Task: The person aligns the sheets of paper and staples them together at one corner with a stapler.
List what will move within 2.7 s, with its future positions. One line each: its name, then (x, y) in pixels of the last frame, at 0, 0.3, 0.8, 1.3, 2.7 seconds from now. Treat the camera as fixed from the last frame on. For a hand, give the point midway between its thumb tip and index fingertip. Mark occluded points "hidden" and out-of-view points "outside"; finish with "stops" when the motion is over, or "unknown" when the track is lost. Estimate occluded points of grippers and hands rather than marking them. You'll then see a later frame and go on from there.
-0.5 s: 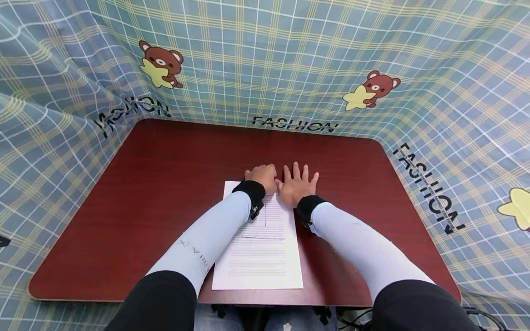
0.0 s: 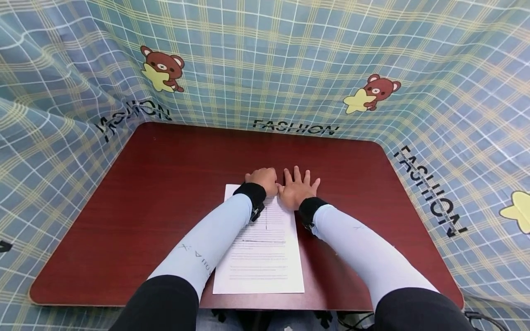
small white stapler: hidden hidden (298, 203) (295, 201) (311, 202)
right hand: (282, 178) (282, 177) (283, 175) (287, 188) (311, 207)

